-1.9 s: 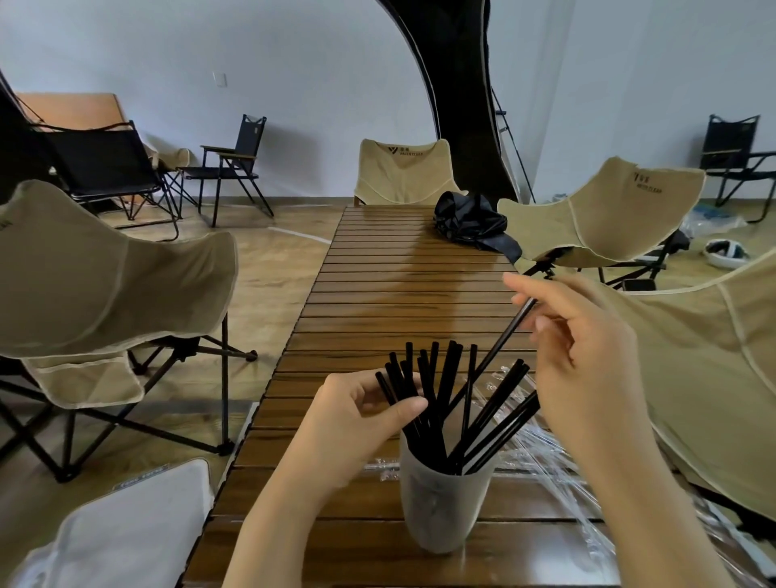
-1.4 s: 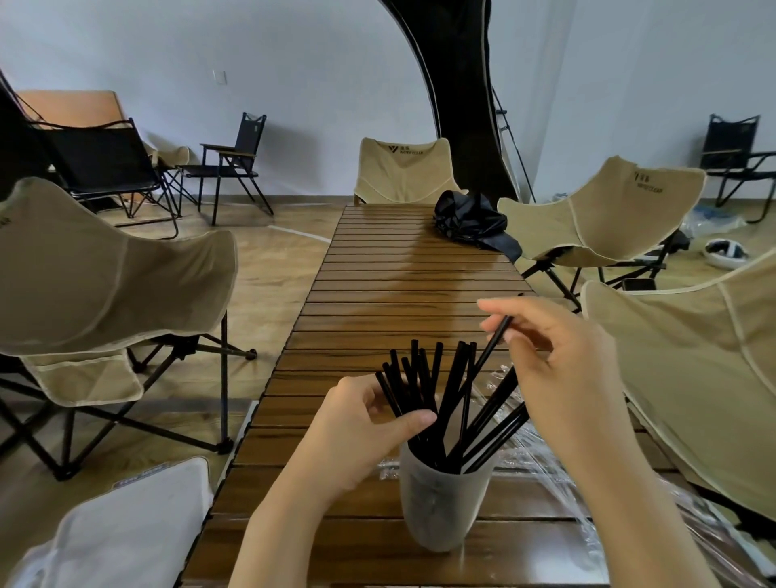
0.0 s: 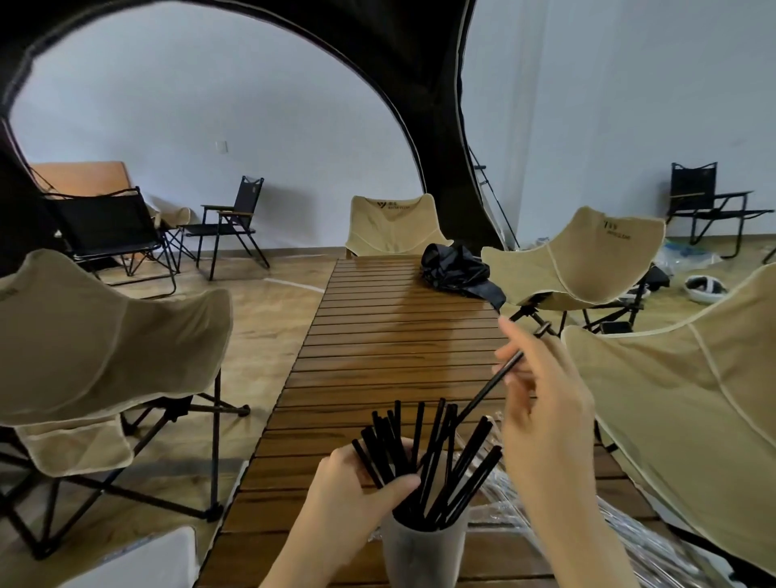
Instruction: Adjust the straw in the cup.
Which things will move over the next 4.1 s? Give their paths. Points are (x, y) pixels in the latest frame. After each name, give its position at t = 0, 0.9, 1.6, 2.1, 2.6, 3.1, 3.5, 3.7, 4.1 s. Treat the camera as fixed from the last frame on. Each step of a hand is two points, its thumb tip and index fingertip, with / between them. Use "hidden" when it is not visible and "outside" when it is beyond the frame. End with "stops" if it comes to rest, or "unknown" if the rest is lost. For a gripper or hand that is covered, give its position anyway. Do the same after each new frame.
black straw: (480, 396) (504, 386) (449, 411) hidden hidden hidden hidden hidden hidden
black straw: hidden hidden hidden (462, 474) (456, 463) (454, 452) (455, 419) (466, 422) (464, 387)
left hand: (414, 476)/(415, 441) (395, 444)/(374, 394) (405, 459)/(393, 413) (405, 462)/(396, 416) (411, 467)/(403, 419) (410, 469)/(406, 430) (407, 459)/(411, 435) stops
right hand: (510, 379)/(497, 318) (493, 384)/(489, 404) (440, 388)/(437, 389) (475, 391)/(480, 394) (464, 426)/(467, 435) (466, 416)/(457, 419) (469, 379)/(478, 381) (479, 367)/(462, 367) (491, 364)/(465, 334)

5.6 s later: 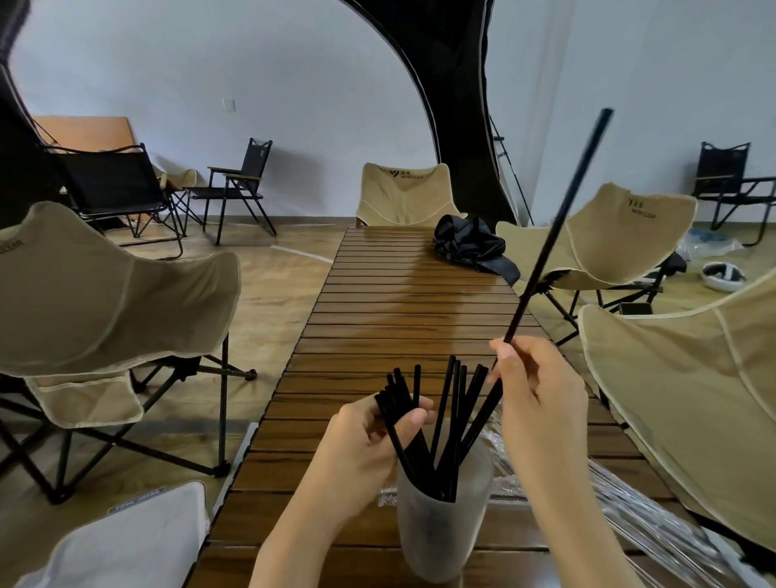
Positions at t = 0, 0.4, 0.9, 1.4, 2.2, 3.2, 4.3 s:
black straw: (540, 267) (569, 296) (477, 441) hidden hidden hidden hidden
left hand: (422, 413)/(432, 398) (422, 417)/(432, 398) (422, 418)/(429, 397) (424, 416)/(426, 409) (423, 420)/(427, 399) (431, 432)/(432, 407) (416, 425)/(432, 403)
right hand: (501, 343)/(487, 349) (498, 329)/(470, 373) (477, 347)/(462, 357) (450, 398)/(441, 381) (455, 391)/(432, 386) (450, 391)/(428, 390) (471, 405)/(437, 382)

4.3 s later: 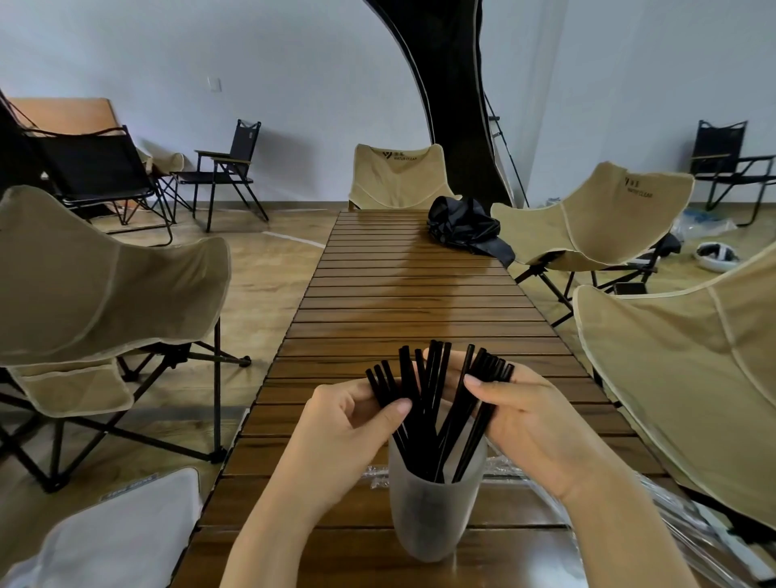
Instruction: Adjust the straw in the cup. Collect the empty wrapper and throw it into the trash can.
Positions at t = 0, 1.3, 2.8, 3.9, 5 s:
frosted plastic cup: (434, 501) (434, 501) (438, 483) (418, 443) (320, 402)
bunch of black straws: (432, 412) (403, 408) (462, 418) (453, 392) (341, 359)
bunch of clear straw wrappers: hidden (358, 478) hidden hidden (405, 465)
left hand: (407, 407)/(422, 384) (388, 409)/(377, 366) (462, 504)/(446, 393) (451, 465)/(407, 366) (363, 401)/(291, 349)
right hand: (463, 385)/(428, 363) (357, 464)/(365, 387) (416, 395)/(414, 412) (434, 366)/(443, 329) (429, 467)/(418, 444)

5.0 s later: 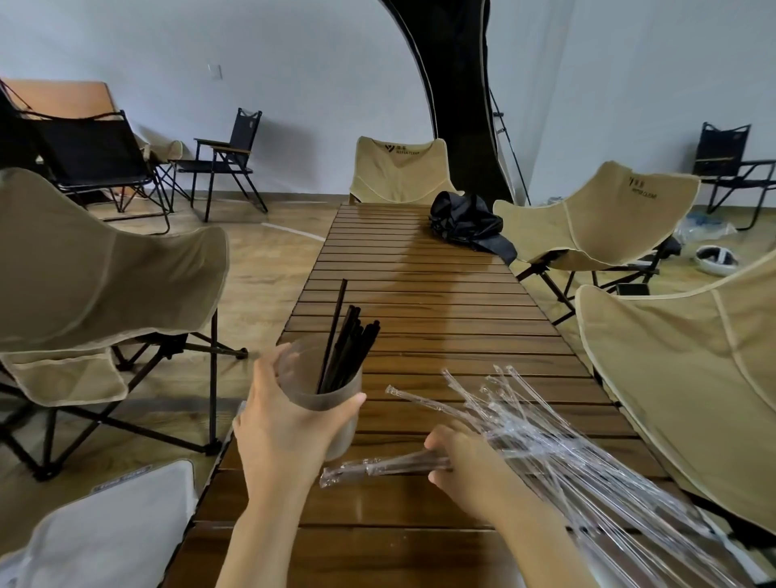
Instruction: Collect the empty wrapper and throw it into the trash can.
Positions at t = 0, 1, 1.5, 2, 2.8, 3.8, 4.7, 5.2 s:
frosted plastic cup: (321, 398) (343, 396) stops
bunch of black straws: (343, 354) (356, 341) stops
bunch of clear straw wrappers: (406, 463) (408, 478) (403, 471) (394, 444) (415, 467) (413, 466) (414, 478) (414, 455)
left hand: (365, 398)/(292, 342) (435, 507)/(415, 454) (396, 475)/(394, 468) (395, 465)/(408, 470) (425, 469)/(428, 453) (429, 478)/(442, 466) (432, 451)/(433, 456) (429, 446)/(442, 450)
right hand: (431, 466)/(419, 442) (442, 461)/(420, 442) (525, 464)/(537, 441) (476, 472)/(477, 436) (470, 444)/(463, 435) (415, 437)/(416, 434) (444, 510)/(452, 503) (427, 449)/(440, 461)

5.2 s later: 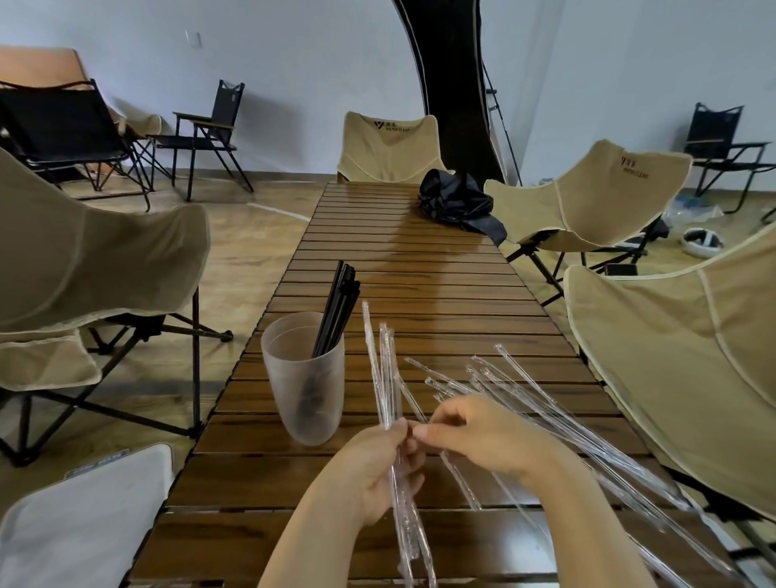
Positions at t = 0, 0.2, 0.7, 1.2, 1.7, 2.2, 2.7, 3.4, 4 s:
bunch of clear straw wrappers: (395, 436) (400, 407) (427, 364) (417, 358) (400, 363) (395, 360) (383, 357) (402, 358) (401, 362)
left hand: (411, 427)/(424, 431) (414, 409)/(429, 416) (444, 401)/(440, 380) (428, 405)/(428, 381) (417, 396)/(421, 394) (417, 404)/(418, 395) (411, 405)/(401, 386) (415, 396)/(412, 388) (424, 397)/(427, 379)
right hand: (408, 430)/(422, 442) (406, 395)/(410, 413) (376, 378)/(384, 362) (393, 373)/(390, 371) (411, 381)/(399, 365) (403, 377)/(403, 375) (400, 389)/(394, 378) (407, 391)/(407, 383) (408, 386)/(410, 379)

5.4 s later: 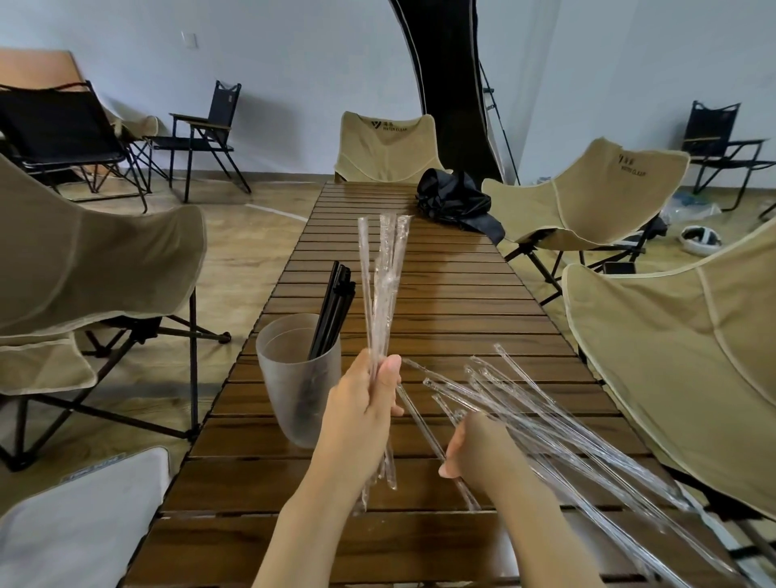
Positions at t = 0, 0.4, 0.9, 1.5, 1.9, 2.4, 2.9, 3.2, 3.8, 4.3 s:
bunch of clear straw wrappers: (380, 352) (382, 364) (370, 365) (375, 365) (377, 367) (387, 372) (388, 372) (403, 373) (377, 366) (378, 370)
clear straw wrapper: (428, 433) (423, 423) (382, 304) (398, 298) (388, 288) hidden hidden hidden hidden hidden
clear straw wrapper: (491, 469) (491, 469) (491, 469) (491, 469) (470, 453) (468, 396) (435, 365) (420, 351) hidden hidden
left hand: (400, 360)/(402, 374) (398, 369)/(413, 361) (423, 378)/(405, 352) (394, 366)/(407, 367) (404, 367)/(414, 391) (429, 378)/(410, 403) (414, 373)/(434, 361) (444, 392)/(444, 387) (404, 370)/(414, 379) (418, 374)/(414, 387)
right hand: (445, 467)/(448, 459) (464, 439)/(467, 451) (427, 394)/(429, 397) (470, 450)/(480, 444) (489, 449)/(485, 447) (456, 361)/(456, 365) (436, 351)/(436, 354) (425, 354)/(423, 356) (496, 439)/(496, 432) (504, 445)/(498, 439)

